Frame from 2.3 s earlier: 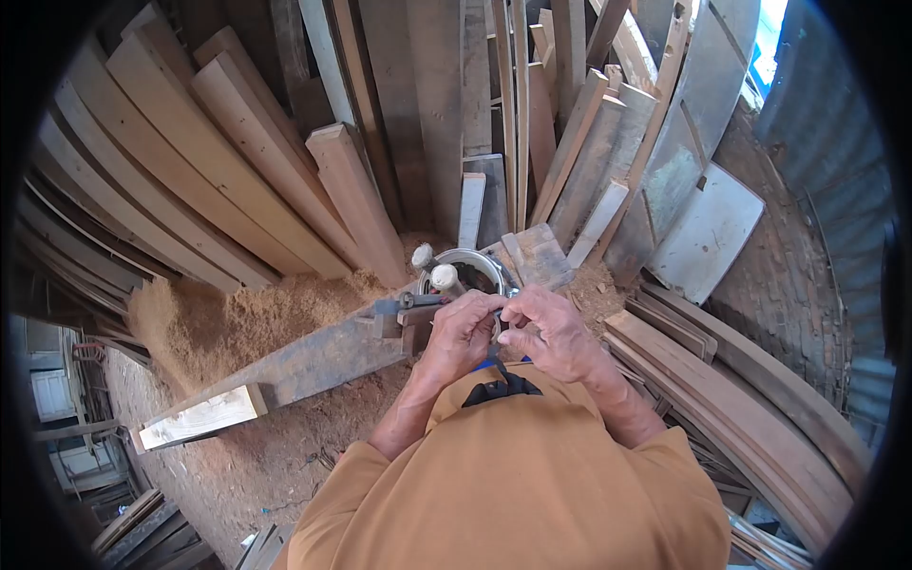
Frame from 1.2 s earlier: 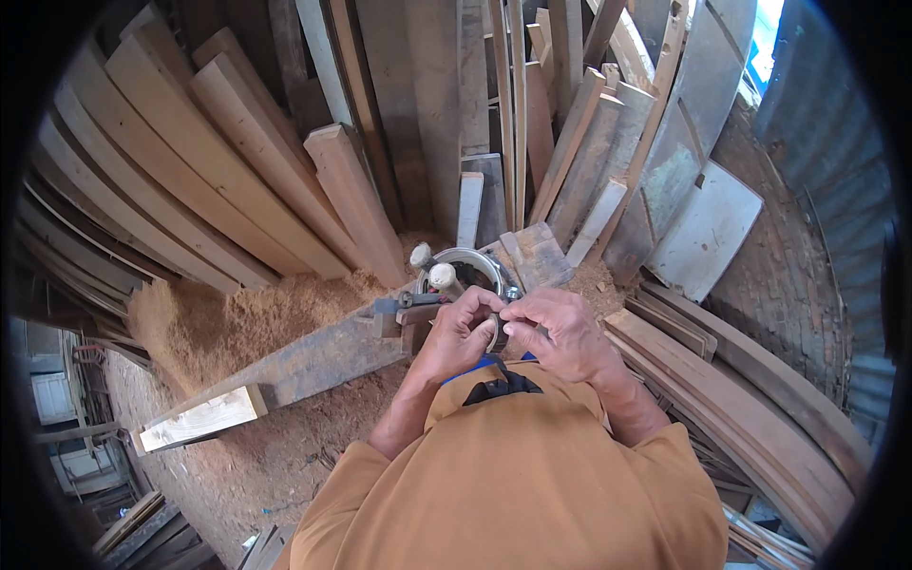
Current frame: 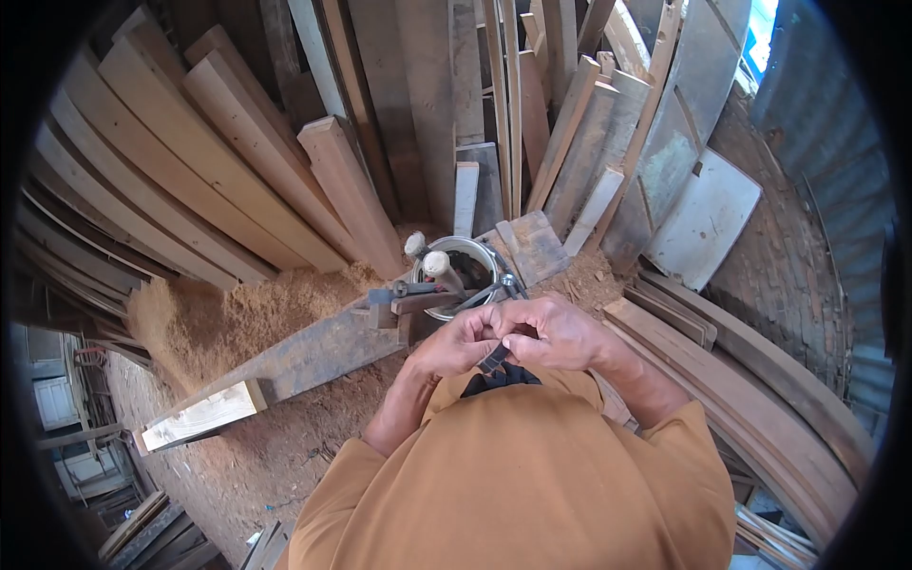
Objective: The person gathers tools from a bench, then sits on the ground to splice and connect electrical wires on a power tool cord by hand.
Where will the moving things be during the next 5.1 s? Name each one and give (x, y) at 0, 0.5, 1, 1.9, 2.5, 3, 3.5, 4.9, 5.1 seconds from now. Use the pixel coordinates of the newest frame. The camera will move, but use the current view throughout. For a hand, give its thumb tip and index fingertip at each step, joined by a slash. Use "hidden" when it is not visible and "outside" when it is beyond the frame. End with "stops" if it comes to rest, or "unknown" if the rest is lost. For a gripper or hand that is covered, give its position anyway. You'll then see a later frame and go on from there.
roll of black electrical tape: (494, 355) (486, 346) (488, 336) (490, 334) (492, 341) (431, 334) (420, 341) (418, 329) (408, 337)
wide chisel with white-ended dark handle: (416, 251) (416, 251) (416, 251) (416, 251) (416, 251) (416, 251) (416, 251) (453, 182) (459, 205)
left hand: (508, 346)/(501, 337) (493, 331)/(486, 326) (485, 325)/(485, 320) (491, 322)/(488, 317) (498, 330)/(497, 324) (428, 327)/(436, 319) (420, 341)/(422, 333) (431, 325)/(425, 319) (429, 332)/(418, 316)
right hand: (515, 342)/(516, 341) (518, 333)/(515, 327) (509, 330)/(514, 322) (511, 323)/(516, 317) (512, 332)/(520, 331) (535, 317)/(532, 314) (527, 258)/(527, 258) (447, 201)/(454, 173) (441, 237)/(451, 200)

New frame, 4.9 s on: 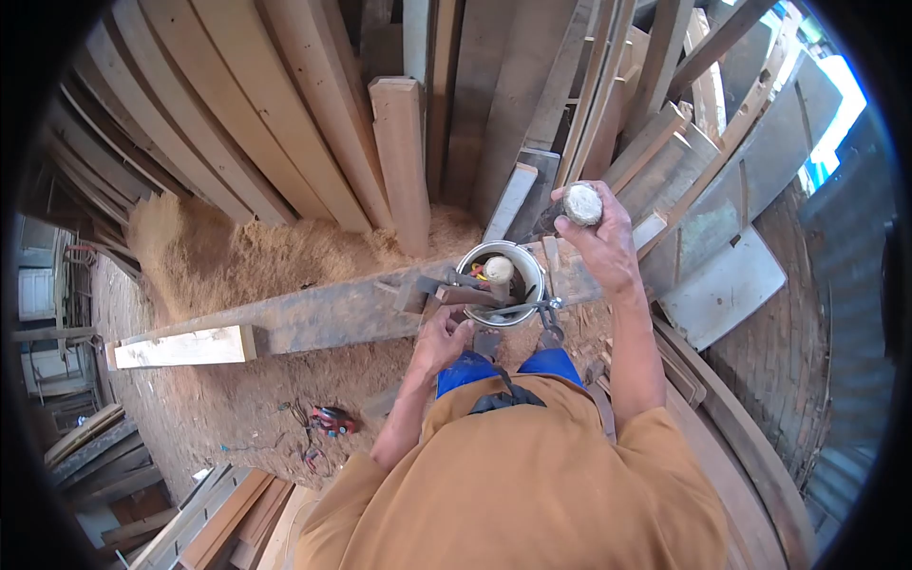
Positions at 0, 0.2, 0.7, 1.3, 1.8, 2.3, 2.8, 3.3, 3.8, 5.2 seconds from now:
wide chisel with white-ended dark handle: (573, 208) (597, 244) (425, 351) (418, 320) (425, 319) (408, 338) (452, 423) (395, 503) (352, 559) (307, 512)
wooden-handled hammer: (470, 296) (470, 296) (470, 296) (446, 298) (509, 270) (535, 272) (511, 406) (380, 495) (275, 497) (259, 406)
left hand: (470, 326)/(463, 318) (475, 338)/(464, 316) (453, 358)/(444, 342) (440, 335)/(429, 336) (444, 338)/(431, 334) (428, 355)/(413, 342) (473, 427)/(451, 413) (415, 493)/(398, 488) (366, 550)/(358, 548) (315, 503)/(310, 507)
right hand: (555, 221)/(566, 195) (561, 267)/(576, 230) (526, 310)/(523, 283) (462, 305)/(458, 280) (505, 283)/(508, 256) (562, 258)/(569, 233) (502, 411)/(494, 372) (380, 502)/(371, 489) (280, 495)/(271, 485) (266, 400)/(265, 398)

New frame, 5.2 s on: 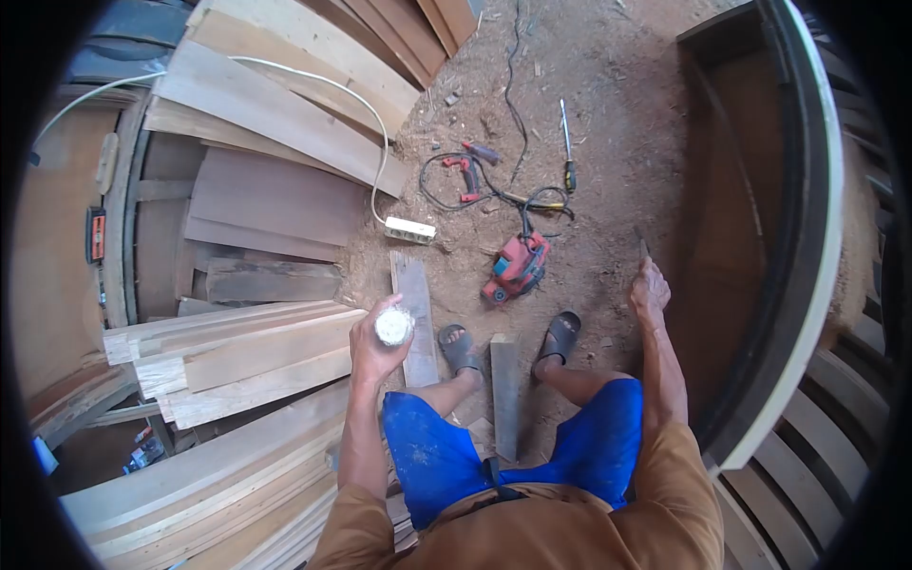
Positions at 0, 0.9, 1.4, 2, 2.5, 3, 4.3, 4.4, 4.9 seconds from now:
roll of black electrical tape: hidden hidden (479, 244) (517, 227) (516, 235) (513, 233) (473, 208) (478, 209) (486, 237)
wide chisel with white-ended dark handle: (393, 328) (475, 254) (492, 252) (522, 249) (518, 248) (524, 251) (484, 225) (489, 226) (499, 248)
wooden-handled hammer: (644, 256) (557, 295) stops
short flat wooden plank: (415, 321) (415, 321) (414, 303) (425, 314) (423, 312) (427, 300) stops
long dark wooden block: (504, 396) (504, 396) (504, 396) (504, 396) (504, 396) (504, 396) (522, 371) (525, 368) (524, 360)
left hand: (410, 331)/(400, 299) (464, 258)/(472, 245) (427, 282)/(391, 263) (445, 326)/(424, 290) (446, 321)/(423, 287) (450, 302)/(431, 270) (438, 376)/(426, 370) (436, 376)/(425, 371) (430, 381)/(418, 373)
right hand: (640, 276)/(642, 269) (465, 249)/(462, 245) (484, 242)/(486, 242) (523, 227)/(525, 226) (511, 224)/(515, 223) (518, 233)/(524, 233) (481, 205)/(482, 204) (485, 206)/(486, 205) (490, 235)/(496, 236)

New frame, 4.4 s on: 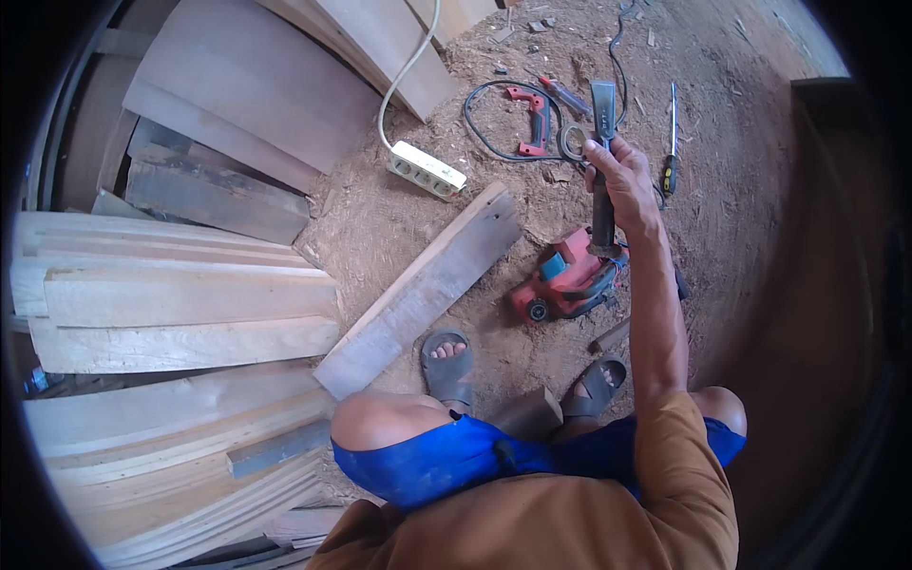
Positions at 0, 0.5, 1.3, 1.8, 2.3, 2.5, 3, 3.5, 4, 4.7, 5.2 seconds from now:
roll of black electrical tape: (576, 141) (558, 207) (554, 208) (408, 287) (355, 255) (352, 257) (344, 261) stops
wide chisel with white-ended dark handle: (604, 168) (585, 223) (584, 211) (440, 297) (504, 246) (591, 234) (667, 281) stops
short flat wooden plank: (422, 291) (422, 291) (422, 291) (422, 291) (422, 291) (422, 291) (442, 277) (427, 283) (425, 280) (417, 283) (417, 283)
black power cord with yellow sleeve: (506, 157) (506, 157) (506, 157) (506, 157) (506, 157) (506, 157) (506, 157) (597, 163) (589, 159) (583, 154) (577, 148)
left hand: (403, 409)/(388, 391) (391, 411)/(378, 390) (377, 418)/(368, 397) (411, 292)/(423, 272) (359, 255)/(356, 248) (357, 259)/(348, 246) (455, 242)/(449, 208) (478, 252)/(465, 209) (478, 251)/(465, 209) (498, 222)/(483, 182) (499, 219)/(484, 178)
right hand: (586, 143)/(584, 145) (563, 207)/(570, 213) (561, 208)/(572, 212) (420, 300)/(430, 286) (496, 237)/(496, 219) (589, 211)/(595, 177) (666, 276)/(667, 273) (619, 195)/(630, 196) (604, 198)/(618, 195) (608, 179)/(621, 173) (508, 132)/(511, 125)

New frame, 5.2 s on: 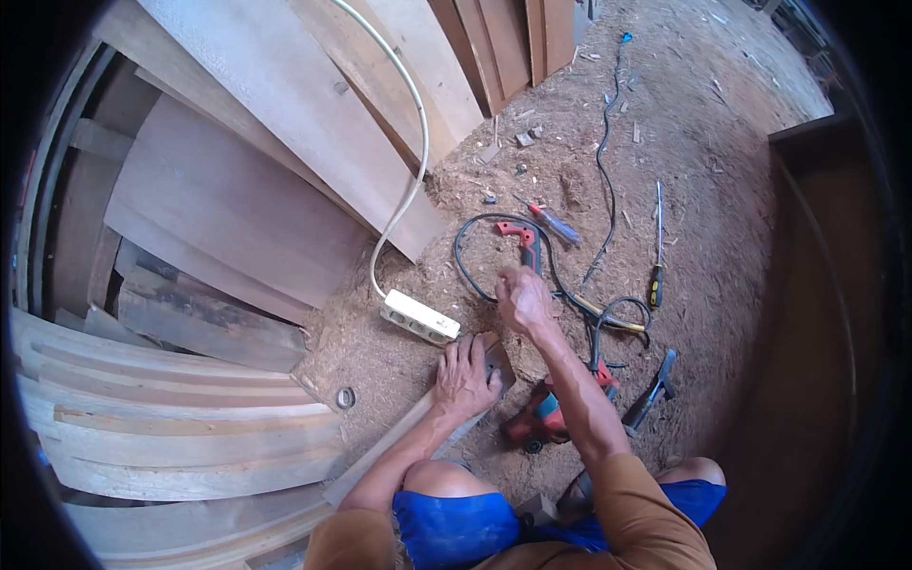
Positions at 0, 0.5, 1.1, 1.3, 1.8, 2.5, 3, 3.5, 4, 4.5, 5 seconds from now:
black power cord with yellow sleeve: (569, 296) (471, 281) (470, 281) (470, 281) (562, 294) (573, 345) (594, 378) (605, 373) (632, 381) (587, 371) (602, 365)
left hand: (494, 373)/(479, 336) (495, 371)/(476, 333) (492, 371)/(474, 333) (491, 371)/(474, 332) (492, 371)/(475, 334) (477, 363)/(464, 335) (519, 372)/(520, 370) (510, 430)/(517, 404) (598, 381)/(613, 363) (568, 377)/(584, 364) (592, 444)/(584, 417)
right hand: (501, 284)/(503, 274) (490, 206)/(494, 193) (490, 198)/(493, 190) (487, 206)/(489, 191) (481, 283)/(488, 273) (523, 374)/(524, 367) (525, 417)/(519, 398) (634, 384)/(634, 376) (640, 409)/(627, 411) (658, 396)/(644, 399) (654, 390)/(650, 390)

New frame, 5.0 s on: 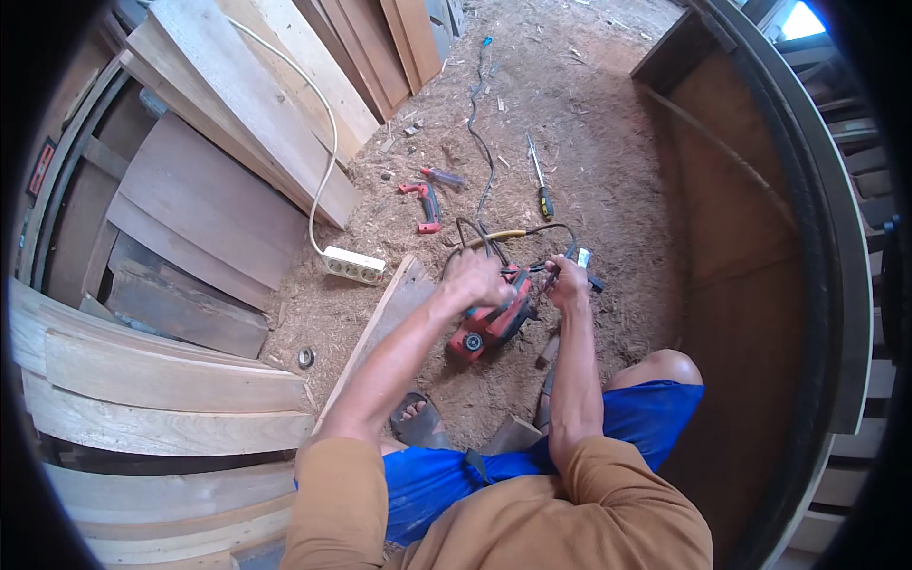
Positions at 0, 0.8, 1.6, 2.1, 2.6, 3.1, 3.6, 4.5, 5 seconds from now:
long dark wooden block: (514, 435) (514, 435) (514, 435) (514, 435) (514, 435) (514, 435) (514, 435) (514, 435) (532, 445)
red electric planer: (492, 318) (497, 360) (473, 380) (469, 382) (475, 384) (477, 384) (475, 385) (483, 384) (484, 383)
black power cord with yellow sleeve: (494, 239) (482, 258) (500, 265) (482, 267) (475, 259) (464, 271) (459, 273) (457, 278) (452, 282)
left hand: (504, 291)/(489, 274) (504, 365)/(501, 354) (452, 374)/(451, 370) (447, 372)/(432, 369) (446, 372)/(434, 355) (448, 372)/(436, 359) (455, 344)/(450, 327) (462, 348)/(453, 336) (459, 347)/(449, 335)
right hand: (555, 253)/(552, 255) (542, 262)/(536, 272) (479, 272)/(469, 280) (462, 294)/(457, 296) (468, 318)/(459, 317) (474, 318)/(473, 329) (474, 326)/(468, 327) (518, 355)/(530, 361) (515, 423)/(517, 423)

